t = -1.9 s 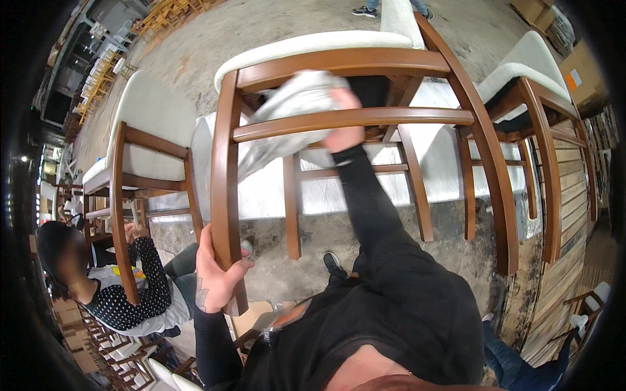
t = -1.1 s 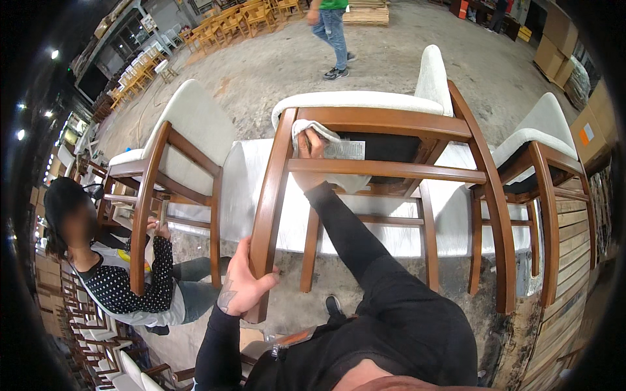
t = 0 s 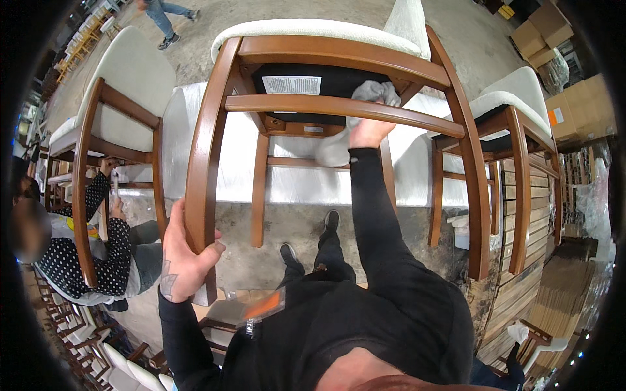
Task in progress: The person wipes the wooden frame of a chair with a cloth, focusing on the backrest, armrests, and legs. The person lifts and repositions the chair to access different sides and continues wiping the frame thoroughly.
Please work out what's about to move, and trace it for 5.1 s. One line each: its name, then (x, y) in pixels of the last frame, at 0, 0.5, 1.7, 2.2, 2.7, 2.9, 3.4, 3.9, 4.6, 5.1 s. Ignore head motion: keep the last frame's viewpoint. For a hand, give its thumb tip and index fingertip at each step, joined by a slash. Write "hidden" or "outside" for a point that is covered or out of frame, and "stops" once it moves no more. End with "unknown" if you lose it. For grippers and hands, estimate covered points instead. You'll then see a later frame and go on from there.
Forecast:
light grey wiping cloth: (364, 108) (322, 182) (378, 123) (390, 100) (365, 103) (353, 115) (389, 90) (319, 134) (293, 138) (258, 188)
left hand: (216, 244)/(197, 199) (306, 318)/(292, 271) (382, 113)/(376, 104) (417, 124)/(405, 119) (402, 100)/(390, 89) (381, 120)/(369, 111) (410, 115)/(402, 103) (330, 147)/(323, 145) (300, 144)/(300, 133) (274, 208)/(263, 198)
right hand: (374, 103)/(385, 95) (331, 170)/(329, 160) (468, 117)/(459, 115) (467, 113)/(456, 113) (469, 112)/(457, 115) (469, 111)/(457, 113) (472, 112)/(457, 111) (469, 112)/(454, 111) stops

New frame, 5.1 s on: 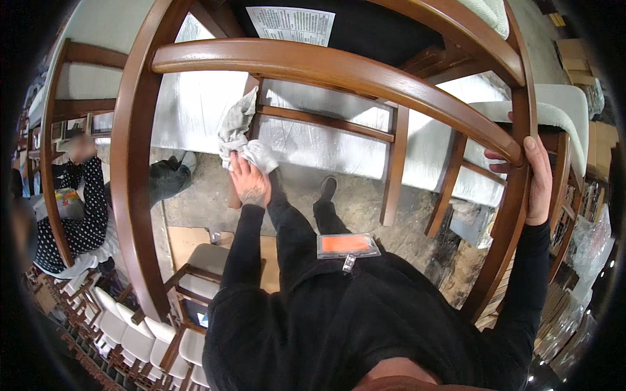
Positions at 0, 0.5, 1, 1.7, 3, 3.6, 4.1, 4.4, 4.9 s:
light grey wiping cloth: (245, 140) (250, 91) (227, 201) (254, 82) (326, 204) (376, 126) (261, 101) (365, 119) (341, 105)
left hand: (261, 165)/(249, 152) (261, 110)/(249, 101) (238, 211)/(224, 202) (265, 78)/(248, 78) (292, 196)/(331, 181) (110, 216)/(140, 187) (148, 249)/(108, 206) (163, 264)/(118, 216) (142, 249)/(109, 199)
right hand: (531, 137)/(510, 116) (531, 137)/(514, 123) (524, 140)/(512, 126) (531, 142)/(513, 127) (375, 256)/(389, 202) (373, 140)/(386, 126) (262, 109)/(261, 104) (354, 130)/(360, 122) (337, 134)/(344, 116)

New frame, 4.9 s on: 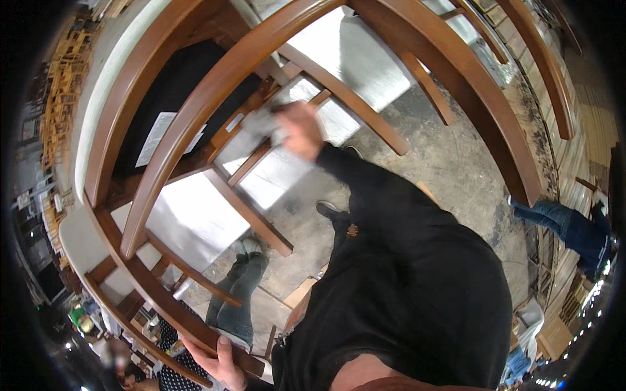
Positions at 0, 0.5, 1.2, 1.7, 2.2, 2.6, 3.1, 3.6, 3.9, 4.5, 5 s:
light grey wiping cloth: (264, 120) (293, 63) (344, 113) (302, 85) (283, 70) (322, 87) (368, 111) (271, 182) (239, 182) (117, 166) (151, 224)
left hand: (221, 339)/(184, 326) (218, 342)/(182, 326) (223, 348)/(184, 336) (218, 342)/(189, 328) (220, 343)/(186, 327) (219, 345)/(185, 330) (215, 335)/(182, 319) (219, 326)/(187, 307) (216, 325)/(190, 304) (192, 323)/(223, 306) (197, 325)/(220, 306)
right hand: (287, 139)/(276, 124) (312, 69)/(308, 55) (361, 117)/(352, 91) (303, 89)/(294, 81) (303, 82)/(291, 70) (280, 65)/(270, 47) (375, 128)/(371, 101) (287, 192)/(269, 180) (248, 216)/(240, 212) (103, 233)/(94, 216) (160, 284)/(149, 278)

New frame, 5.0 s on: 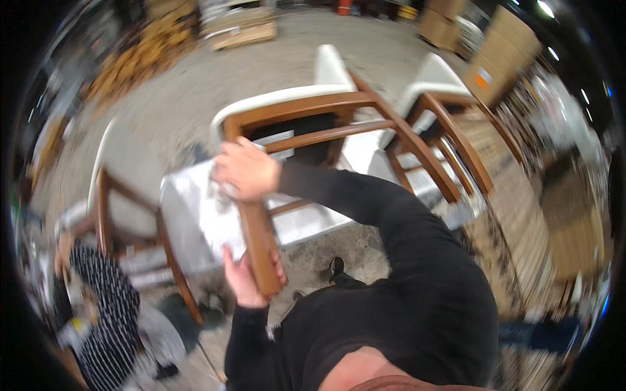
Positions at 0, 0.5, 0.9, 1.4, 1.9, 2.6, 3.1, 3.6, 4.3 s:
light grey wiping cloth: (223, 181) (315, 108) (250, 171) (376, 171) stops
wooden chair with white upholstery: (435, 122) (435, 122) (435, 122) (435, 122) (435, 122) (431, 128) (417, 131) (418, 134) (477, 138)
left hand: (226, 247)/(265, 237) (245, 246)/(256, 233) (233, 245)/(253, 232) (392, 238)/(392, 244) (461, 144)/(444, 129) (446, 143)/(422, 134) (408, 93)/(404, 105) (391, 97)/(392, 110) (496, 90)/(485, 96)
right hand: (234, 196)/(226, 188) (333, 118)/(335, 114) (297, 148)/(295, 152) (407, 234)/(407, 233) (497, 184)/(494, 179) (488, 91)/(484, 92) (463, 93)/(460, 96) (451, 92)/(447, 98) (512, 126)/(507, 128)

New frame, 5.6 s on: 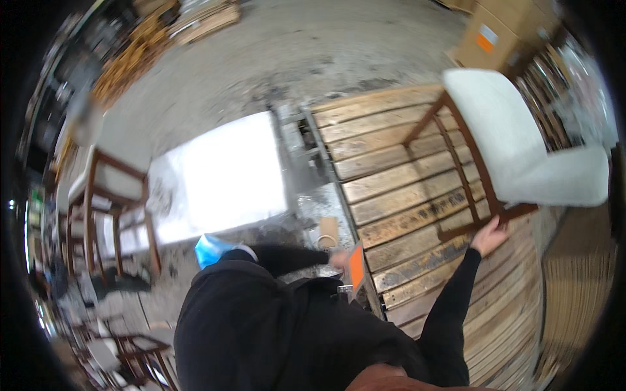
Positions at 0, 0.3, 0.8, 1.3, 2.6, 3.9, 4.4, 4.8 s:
light grey wiping cloth: (159, 195) (159, 195) (159, 195) (164, 194) (131, 185) (113, 127) (112, 152) (145, 123)
wooden chair with white upholstery: (108, 200) (108, 200) (108, 200) (108, 200) (122, 202) (156, 136) stops
wooden chair with white upholstery: (494, 161) (336, 213) stops
left hand: (366, 239)/(363, 242) (210, 275)/(213, 282) (160, 308)/(161, 311) (116, 314)/(119, 317) (92, 268)/(93, 263) (98, 215)/(95, 192) (99, 212)/(95, 189) (95, 217)/(91, 193)
right hand: (496, 218)/(507, 228) (338, 287)/(344, 278) (203, 208)/(209, 201) (162, 213)/(158, 200) (115, 152)/(121, 154) (124, 129)/(123, 118) (115, 170)/(114, 159) (138, 112)/(144, 115)

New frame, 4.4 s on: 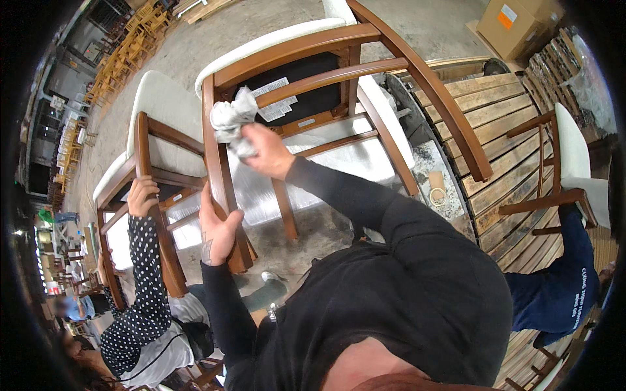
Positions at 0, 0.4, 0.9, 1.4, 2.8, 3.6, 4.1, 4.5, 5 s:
light grey wiping cloth: (235, 121) (277, 83) (251, 98) (301, 134) (263, 94) (292, 151) (368, 129) (218, 216) (166, 256)
left hand: (236, 213)/(210, 180) (232, 223)/(204, 187) (235, 227)/(208, 187) (238, 232)/(208, 192) (239, 227)/(210, 187) (235, 237)/(202, 201) (252, 221)/(216, 192) (211, 287)/(219, 286) (126, 281)/(109, 280)
right hand: (248, 146)/(246, 131) (270, 69)/(268, 75) (232, 94)/(257, 84) (299, 129)/(308, 128) (236, 99)/(240, 100) (276, 175)/(279, 175) (363, 149)/(369, 147) (237, 200)/(218, 182) (176, 256)/(160, 247)

